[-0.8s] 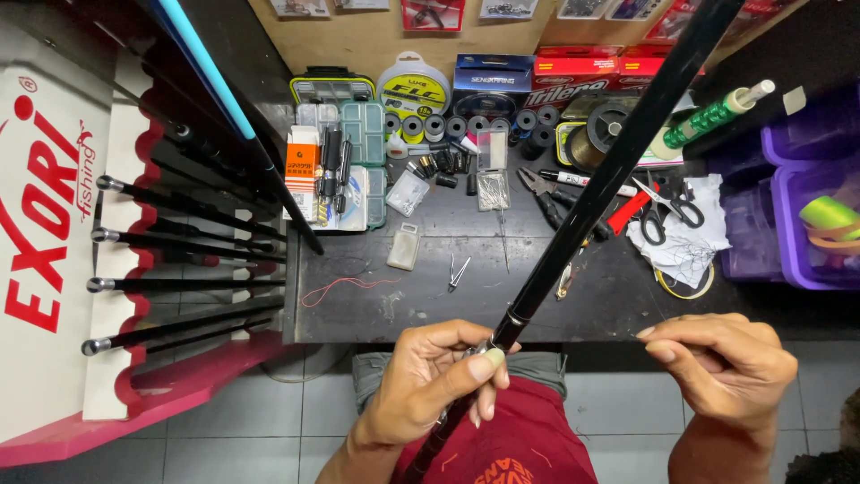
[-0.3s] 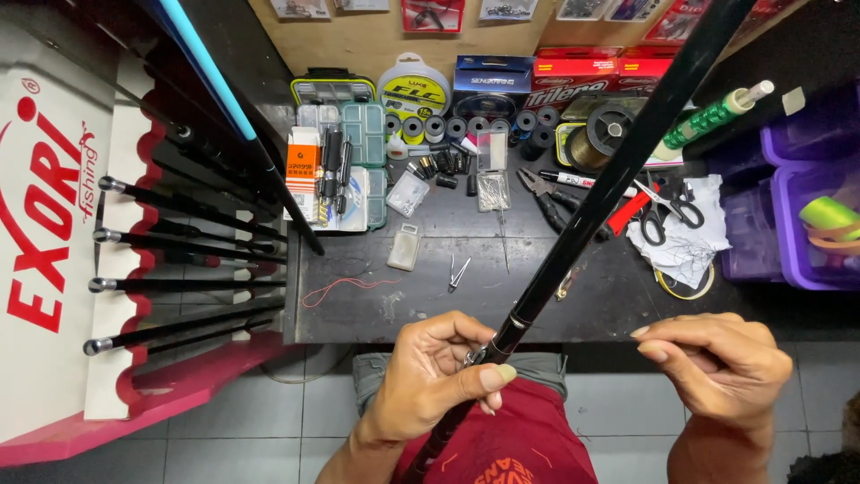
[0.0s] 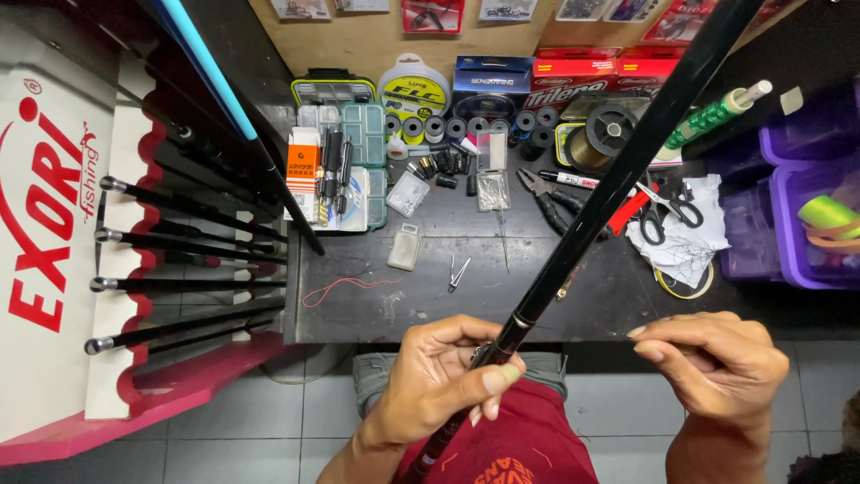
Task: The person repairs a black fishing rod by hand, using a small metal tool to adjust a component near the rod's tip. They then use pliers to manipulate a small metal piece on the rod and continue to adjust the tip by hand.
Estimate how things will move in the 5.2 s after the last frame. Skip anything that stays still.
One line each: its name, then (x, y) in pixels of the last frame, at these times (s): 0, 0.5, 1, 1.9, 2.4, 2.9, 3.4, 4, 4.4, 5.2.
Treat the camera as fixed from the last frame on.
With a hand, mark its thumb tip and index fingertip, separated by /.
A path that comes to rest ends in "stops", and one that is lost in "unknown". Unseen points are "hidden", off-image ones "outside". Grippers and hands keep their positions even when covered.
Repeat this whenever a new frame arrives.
black fishing rod: (586, 229) (593, 232) (567, 230) (585, 232) (593, 233) (585, 234) (611, 235) (616, 236) (624, 237) (587, 235)
left hand: (510, 379)/(512, 346) (507, 365)/(531, 362) (519, 372)/(495, 339) (513, 365)/(531, 360) (529, 396)/(515, 371) (528, 391)/(521, 351) (516, 383)/(526, 370) (524, 391)/(514, 371) (521, 385)/(518, 380) (518, 391)/(507, 349)
right hand: (637, 346)/(646, 337) (627, 351)/(638, 344) (628, 355)/(642, 348) (625, 350)/(636, 347) (622, 352)/(636, 349) (623, 357)/(635, 354) (618, 354)/(630, 351) (613, 355)/(627, 352) (612, 355)/(624, 351) (624, 353)/(635, 348)

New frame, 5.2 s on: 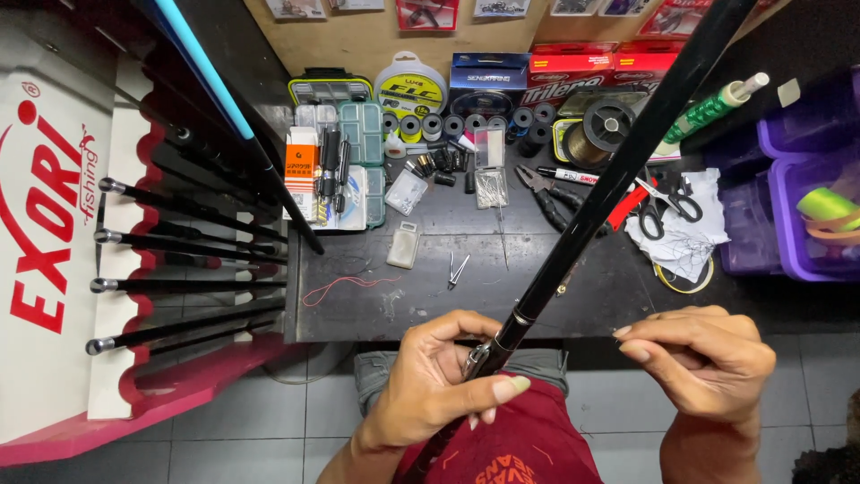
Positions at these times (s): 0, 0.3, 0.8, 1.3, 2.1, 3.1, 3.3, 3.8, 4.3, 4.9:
black fishing rod: (582, 229) (581, 229) (573, 228) (574, 229) (587, 229) (599, 231) (600, 232) (609, 234) (607, 236) (593, 233)
left hand: (515, 384)/(503, 344) (519, 383)/(492, 347) (509, 375)/(507, 355) (517, 372)/(502, 356) (527, 392)/(507, 363) (513, 370)/(536, 359) (527, 399)/(516, 357) (526, 388)/(533, 354) (533, 378)/(523, 341) (525, 351)/(528, 309)
right hand: (621, 346)/(632, 341) (625, 345)/(635, 339) (625, 345)/(637, 337) (616, 345)/(633, 337) (613, 344)/(626, 333) (616, 342)/(623, 337) (618, 344)/(623, 336) (616, 343)/(620, 338) (613, 344)/(616, 337) (610, 336)/(609, 329)

